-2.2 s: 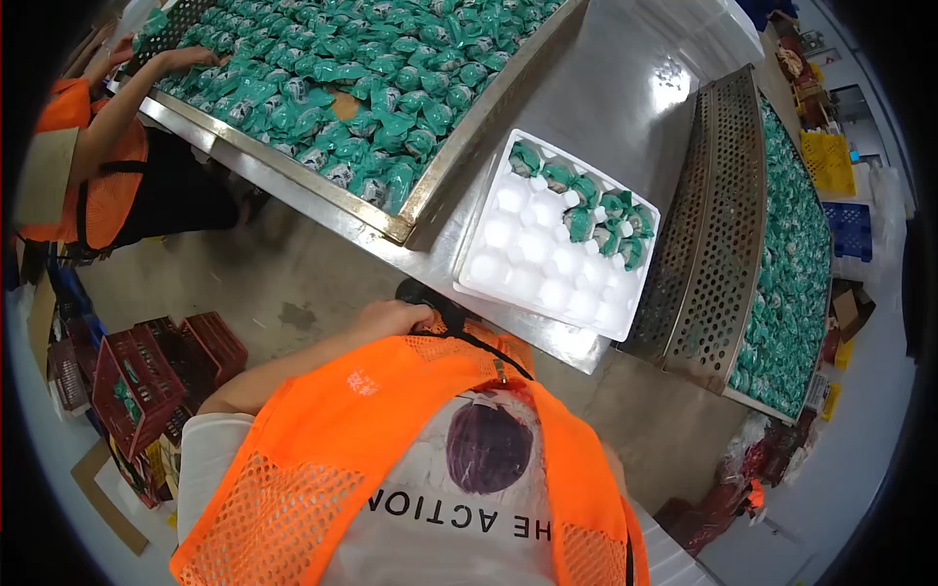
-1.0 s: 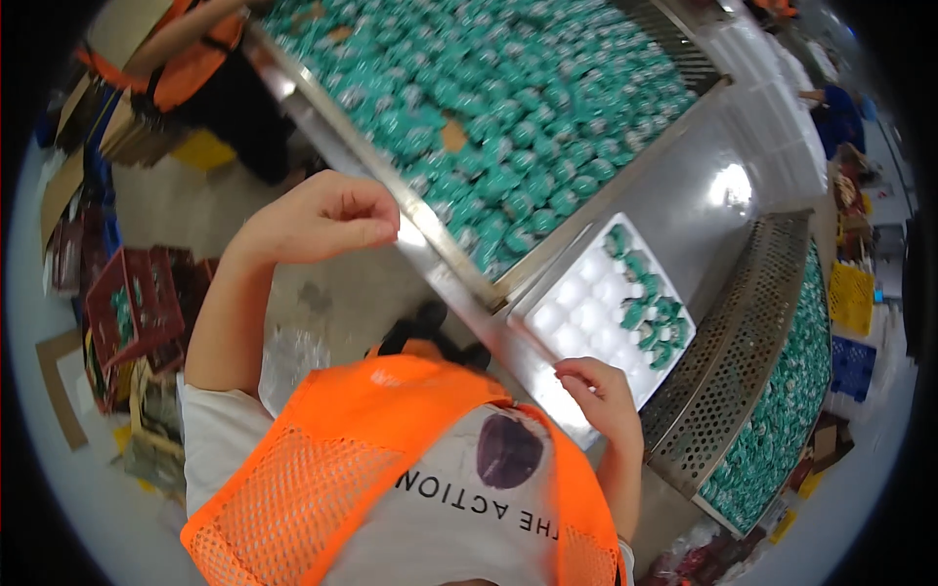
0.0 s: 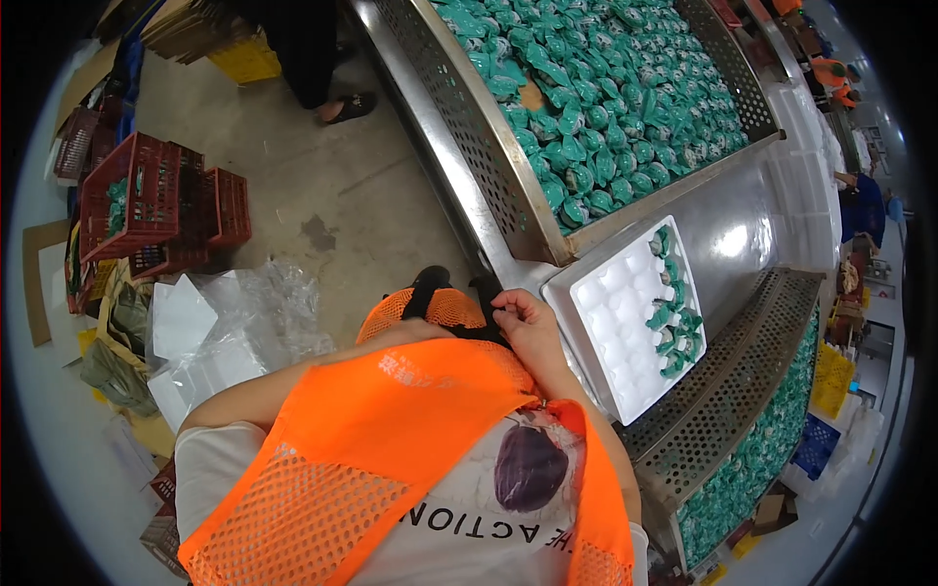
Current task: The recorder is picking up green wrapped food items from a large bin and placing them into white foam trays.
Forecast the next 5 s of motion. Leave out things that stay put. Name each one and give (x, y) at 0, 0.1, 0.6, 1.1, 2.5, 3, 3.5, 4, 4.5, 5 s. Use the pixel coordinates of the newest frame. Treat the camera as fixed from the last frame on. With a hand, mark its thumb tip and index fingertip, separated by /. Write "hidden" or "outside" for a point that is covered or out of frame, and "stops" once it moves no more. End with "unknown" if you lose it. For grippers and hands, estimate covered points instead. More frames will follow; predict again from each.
left hand: (440, 361)/(451, 345) (445, 366)/(455, 352) (461, 391)/(494, 372) (458, 438)/(501, 433) (474, 435)/(509, 436) (480, 428)/(505, 428) (468, 366)/(481, 339) (474, 365)/(474, 330) (472, 372)/(467, 332) (471, 374)/(474, 336)
right hand: (495, 317)/(493, 306) (499, 313)/(498, 306) (505, 316)/(504, 307) (510, 341)/(511, 338) (513, 347)/(514, 353) (513, 345)/(514, 350) (507, 350)/(509, 350) (497, 388)/(489, 370) (513, 363)/(512, 345) (504, 352)/(506, 350)

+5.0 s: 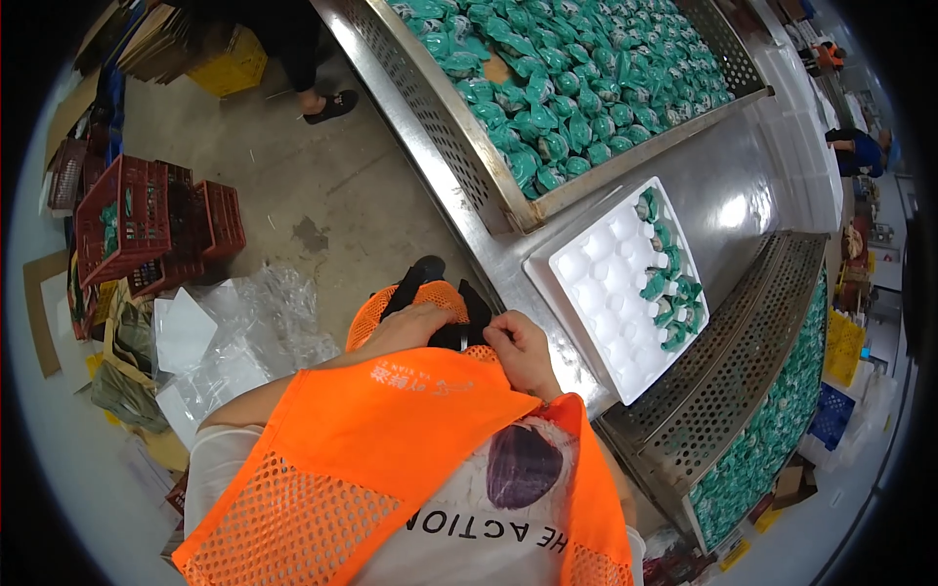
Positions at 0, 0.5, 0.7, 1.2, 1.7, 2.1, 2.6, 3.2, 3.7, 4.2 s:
left hand: (452, 359)/(454, 320) (455, 354)/(455, 311) (454, 349)/(446, 304) (446, 336)/(447, 312) (446, 338)/(445, 309) (450, 358)/(451, 322) (451, 358)/(450, 324) (455, 341)/(454, 305) (436, 334)/(448, 298) (461, 79)/(485, 61)
right hand: (486, 334)/(489, 332) (482, 332)/(484, 332) (468, 330)/(472, 318) (455, 332)/(463, 322) (485, 324)/(478, 312) (491, 331)/(490, 325) (484, 332)/(475, 325) (461, 345)/(462, 309) (455, 333)/(448, 301) (581, 290)/(574, 248)

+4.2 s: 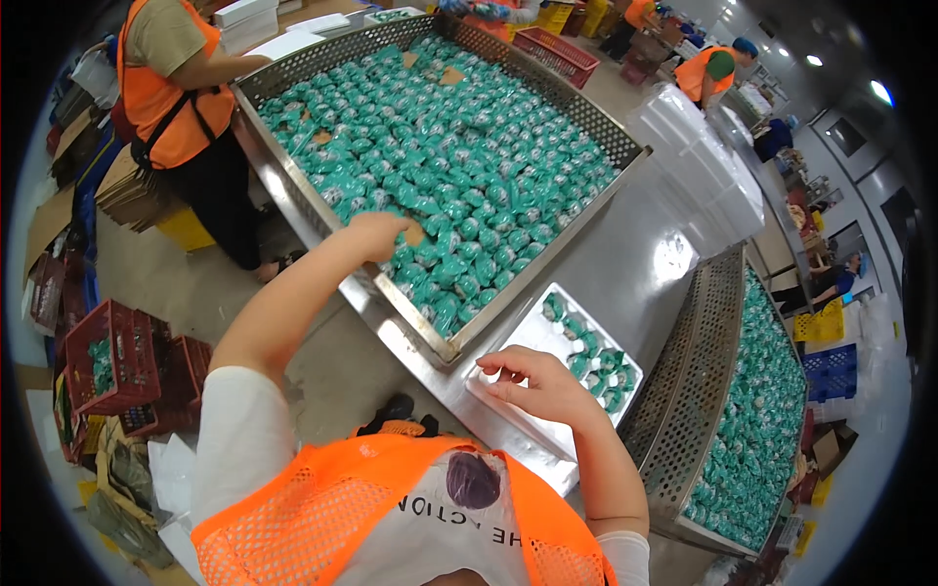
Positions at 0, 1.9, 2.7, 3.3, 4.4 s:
green wrapped food packet: hidden (470, 259) (544, 256) (594, 417) (590, 414)
green wrapped food packet: hidden (414, 234) (423, 215) (548, 326) (536, 350)
left hand: (389, 249)/(404, 229) (401, 243)/(417, 234) (409, 216)/(421, 192) (512, 308)/(532, 312) (525, 347)/(527, 336)
right hand: (495, 390)/(485, 363) (461, 276)/(464, 257) (552, 250)/(550, 220) (615, 434)/(625, 405) (591, 427)/(600, 416)

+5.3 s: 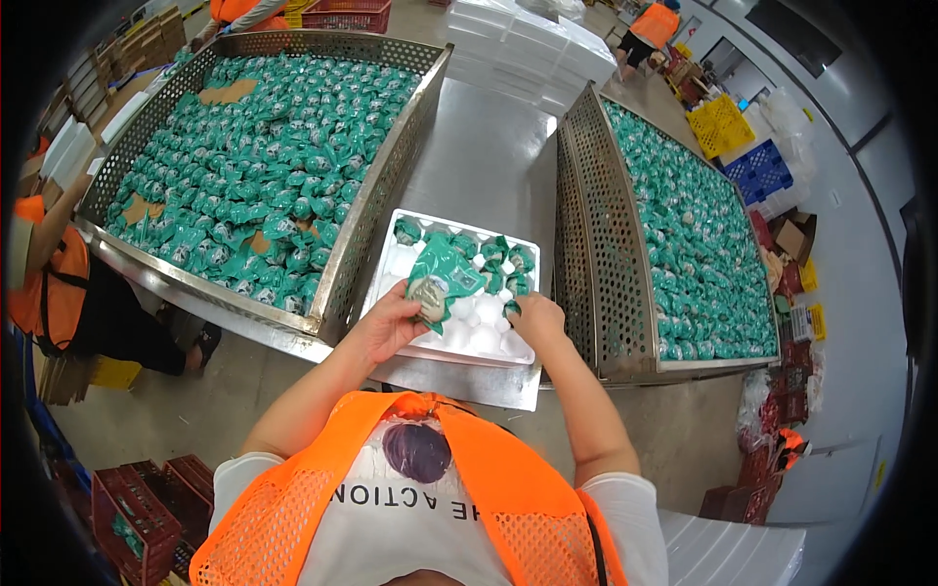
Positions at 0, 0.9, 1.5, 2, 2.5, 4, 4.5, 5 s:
green wrapped food packet: (440, 281) (459, 308) (489, 304) (486, 307) (489, 308) (436, 268) stops
green wrapped food packet: hidden hidden hidden hidden hidden hidden (334, 197) (323, 168)
green wrapped food packet: hidden hidden hidden hidden hidden (298, 209) (297, 211) (282, 197)
left hand: (419, 299)/(428, 274) (435, 298)/(439, 298) (411, 317)/(409, 304) (410, 318)/(408, 308) (411, 321)/(408, 311) (306, 226)/(296, 214) (302, 241)/(292, 223) (273, 175)/(280, 177)
right hand: (507, 314)/(516, 307) (474, 325)/(474, 289) (493, 320)/(495, 301) (497, 321)/(494, 311) (488, 317)/(501, 311) (348, 207)/(349, 193) (328, 214)/(348, 197) (339, 159)/(335, 149)

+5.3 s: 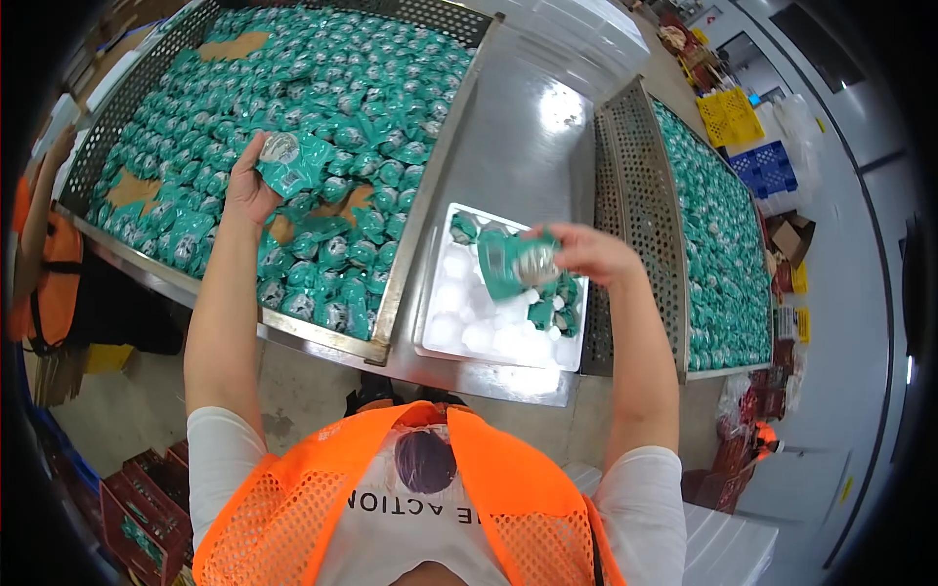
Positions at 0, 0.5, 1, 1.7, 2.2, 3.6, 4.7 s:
green wrapped food packet: (519, 264) (505, 303) (501, 306) (505, 307) (514, 306) hidden hidden
green wrapped food packet: (290, 161) (500, 224) (506, 244) (493, 273) stops
green wrapped food packet: hidden hidden hidden hidden hidden (324, 245) (486, 301)
green wrapped food packet: hidden hidden hidden hidden hidden (306, 174) (439, 192)
left hand: (256, 133)/(280, 132) (474, 201)/(483, 195) (495, 242)/(485, 230) (481, 280)/(487, 266) (478, 262)/(487, 246) (296, 161)/(304, 167) (413, 186)/(420, 175)
right hand: (554, 256)/(530, 236) (509, 315)/(514, 299) (502, 317)/(507, 309) (503, 321)/(506, 303) (519, 322)/(522, 295) (327, 259)/(326, 221) (491, 310)/(491, 289)

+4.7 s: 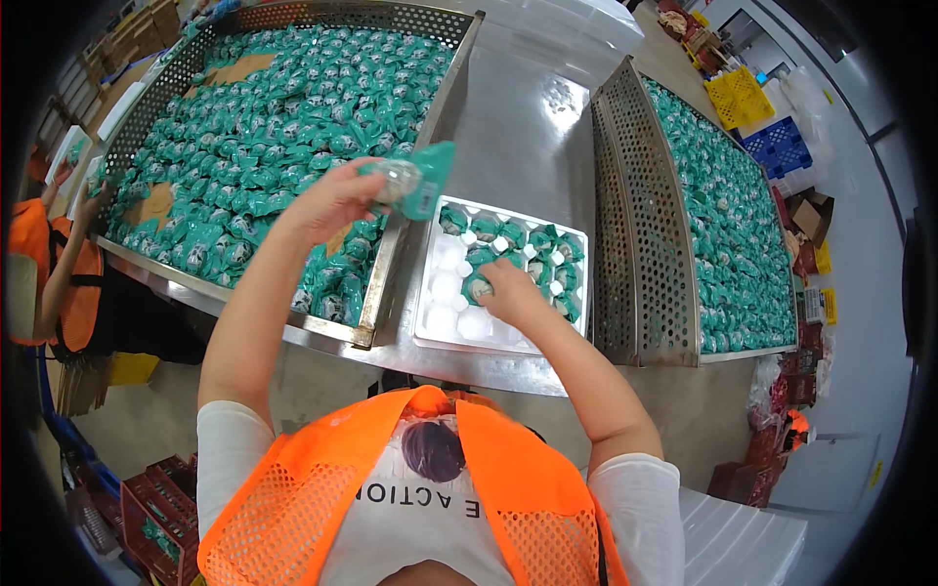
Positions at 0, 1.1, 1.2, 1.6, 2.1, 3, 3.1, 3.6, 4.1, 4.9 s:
green wrapped food packet: (410, 180) (460, 249) (462, 251) (458, 249) hidden hidden hidden hidden hidden hidden
green wrapped food packet: hidden hidden hidden hidden hidden (306, 258) (309, 255) (308, 254) (314, 250) (245, 197)
green wrapped food packet: hidden hidden hidden hidden hidden (320, 295) (322, 295) (328, 289) (334, 280) (359, 229)
left hand: (381, 176)/(393, 167) (454, 262)/(452, 236) (454, 263)/(453, 237) (450, 261)/(449, 241) (459, 256)/(457, 243) (289, 305)/(295, 282) (292, 291)/(296, 269) (293, 270)/(291, 254) (302, 264)/(301, 249) (235, 195)/(253, 189)
right hand: (484, 296)/(483, 274) (468, 302)/(471, 283) (470, 303)/(471, 283) (470, 305)/(470, 282) (478, 301)/(477, 274) (339, 310)/(321, 289) (337, 303)/(319, 285) (324, 307)/(334, 279) (328, 287)/(327, 261) (376, 196)/(366, 179)

